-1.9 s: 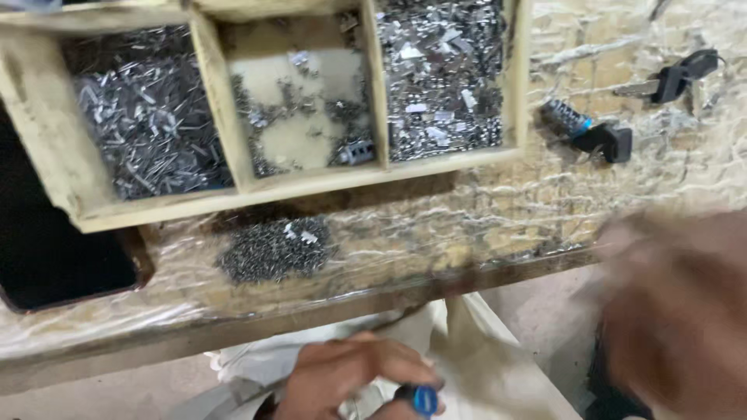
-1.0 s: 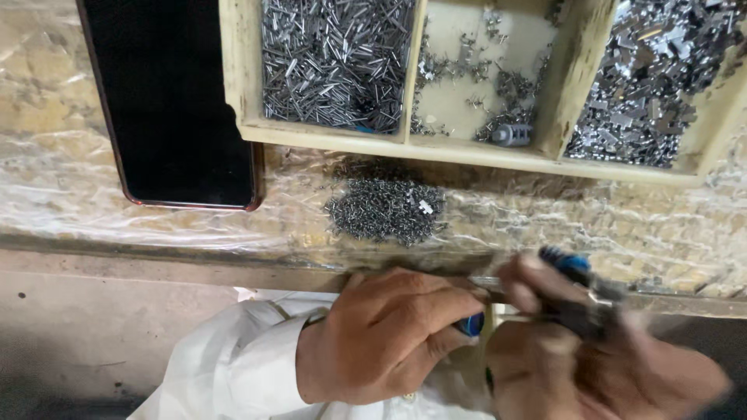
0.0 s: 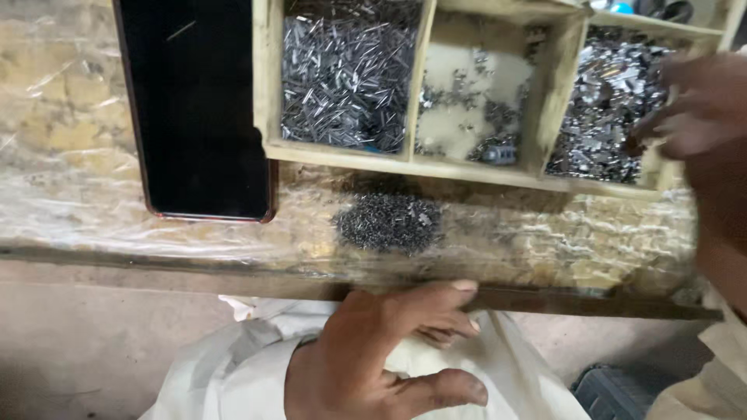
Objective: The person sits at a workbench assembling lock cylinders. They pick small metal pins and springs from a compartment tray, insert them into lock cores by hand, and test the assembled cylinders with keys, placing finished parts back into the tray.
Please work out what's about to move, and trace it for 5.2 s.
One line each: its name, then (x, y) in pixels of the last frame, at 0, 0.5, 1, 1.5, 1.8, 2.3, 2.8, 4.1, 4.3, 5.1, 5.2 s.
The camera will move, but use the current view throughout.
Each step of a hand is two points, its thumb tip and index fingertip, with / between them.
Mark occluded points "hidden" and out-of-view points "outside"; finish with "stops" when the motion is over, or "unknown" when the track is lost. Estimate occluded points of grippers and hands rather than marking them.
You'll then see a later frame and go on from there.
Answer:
small flat metal lock plate: hidden (629, 161) (487, 386) (429, 363) (411, 364) (417, 376) (440, 382) (439, 340) (462, 358) (476, 361) (441, 357)
left hand: (506, 391)/(474, 257) (490, 376)/(475, 294) (458, 375)/(464, 368) (405, 367)/(400, 371) (396, 357)/(395, 370) (421, 346)/(422, 355) (419, 376)/(422, 376) (425, 345)/(429, 329) (448, 362)/(446, 348) (470, 366)/(467, 346) (442, 358)/(436, 343)
right hand: (639, 192)/(655, 172) (638, 163)/(637, 150) (486, 370)/(492, 322) (466, 290)/(457, 256) (587, 280)/(608, 268) (533, 268)/(543, 245) (503, 272)/(516, 258) (523, 251)/(537, 247) (488, 331)/(505, 343) (480, 344)/(496, 330) (479, 302)/(491, 280)

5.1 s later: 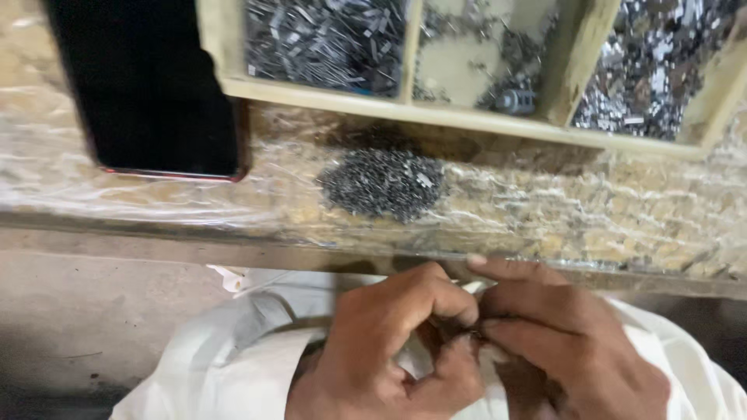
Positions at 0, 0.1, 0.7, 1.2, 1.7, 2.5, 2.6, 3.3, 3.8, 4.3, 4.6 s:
small flat metal lock plate: (475, 336) (437, 331) (442, 282) (473, 303) (484, 317) (482, 318) (485, 322) (448, 279) (450, 303) (478, 350) (460, 340)
thin metal pin: hidden hidden (400, 34) (485, 314) (492, 319) (485, 314) hidden hidden hidden hidden hidden
grey lock core: hidden hidden hidden hidden hidden hidden hidden hidden (504, 182) (494, 263) (489, 307)
left hand: (468, 341)/(467, 319) (438, 332)/(432, 315) (430, 299)/(423, 283) (444, 311)/(447, 301) (469, 324)/(465, 315) (457, 332)/(456, 320) (468, 333)/(463, 319) (446, 275)/(449, 260) (427, 316)/(437, 296) (448, 351)/(454, 346) (434, 350)/(446, 340)
right hand: (480, 317)/(499, 302) (482, 272)/(498, 248) (434, 32)/(410, 22) (517, 307)/(534, 328) (487, 300)/(500, 310) (482, 317)/(497, 315) (478, 314)/(498, 317) (611, 64)/(633, 2) (547, 210)/(533, 195) (467, 316)/(490, 260) (502, 316)/(518, 286)

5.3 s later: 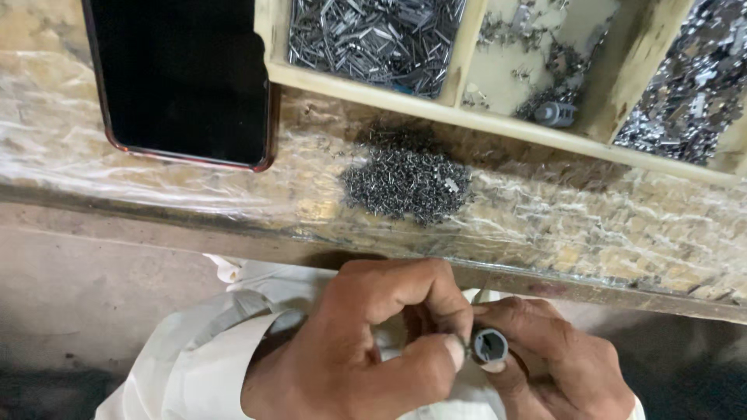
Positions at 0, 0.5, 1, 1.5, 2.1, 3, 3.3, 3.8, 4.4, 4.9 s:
pair of black-headed keys on a ring: hidden hidden hidden hidden outside outside outside outside outside (709, 249)
grey lock core: (490, 345) (492, 364) (528, 351) (452, 283) (463, 277) (465, 275) (470, 270) (471, 301) (472, 340) (442, 312)
blue lock cap: hidden hidden hidden hidden outside (506, 294) (519, 291) (498, 312) (480, 344) (460, 319)
left hand: (463, 349)/(461, 349) (467, 380)/(442, 381) (544, 376)/(517, 344) (482, 307)/(492, 303) (466, 312)/(467, 308) (472, 298)/(465, 291) (468, 307)/(457, 302) (462, 313)/(465, 299) (520, 361)/(520, 346) (464, 333)/(465, 292)
right hand: (486, 344)/(492, 312) (497, 363)/(491, 325) (512, 322)/(525, 283) outside outside (502, 306)/(521, 258) (513, 303)/(518, 274) (507, 319)/(521, 287) (579, 310)/(585, 279) (701, 285)/(725, 246)

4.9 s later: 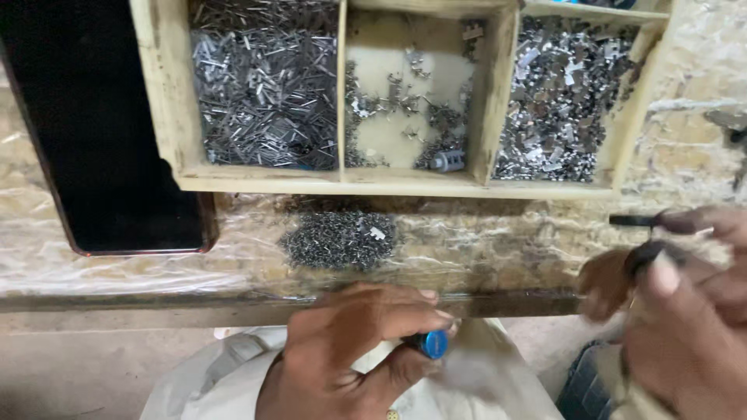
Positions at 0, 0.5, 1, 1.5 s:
pair of black-headed keys on a ring: (648, 243) (506, 336) (506, 348) (676, 178)
grey lock core: (418, 341) (450, 327) (534, 284) (635, 232)
blue lock cap: (435, 344) (451, 349) (467, 353) (648, 217)
left hand: (427, 362)/(422, 322) (420, 331)/(421, 325) (449, 391)/(448, 322) (449, 367)/(420, 286)
right hand: (644, 279)/(659, 239) (546, 326)/(518, 273) (478, 364)/(468, 326) (606, 256)/(600, 230)

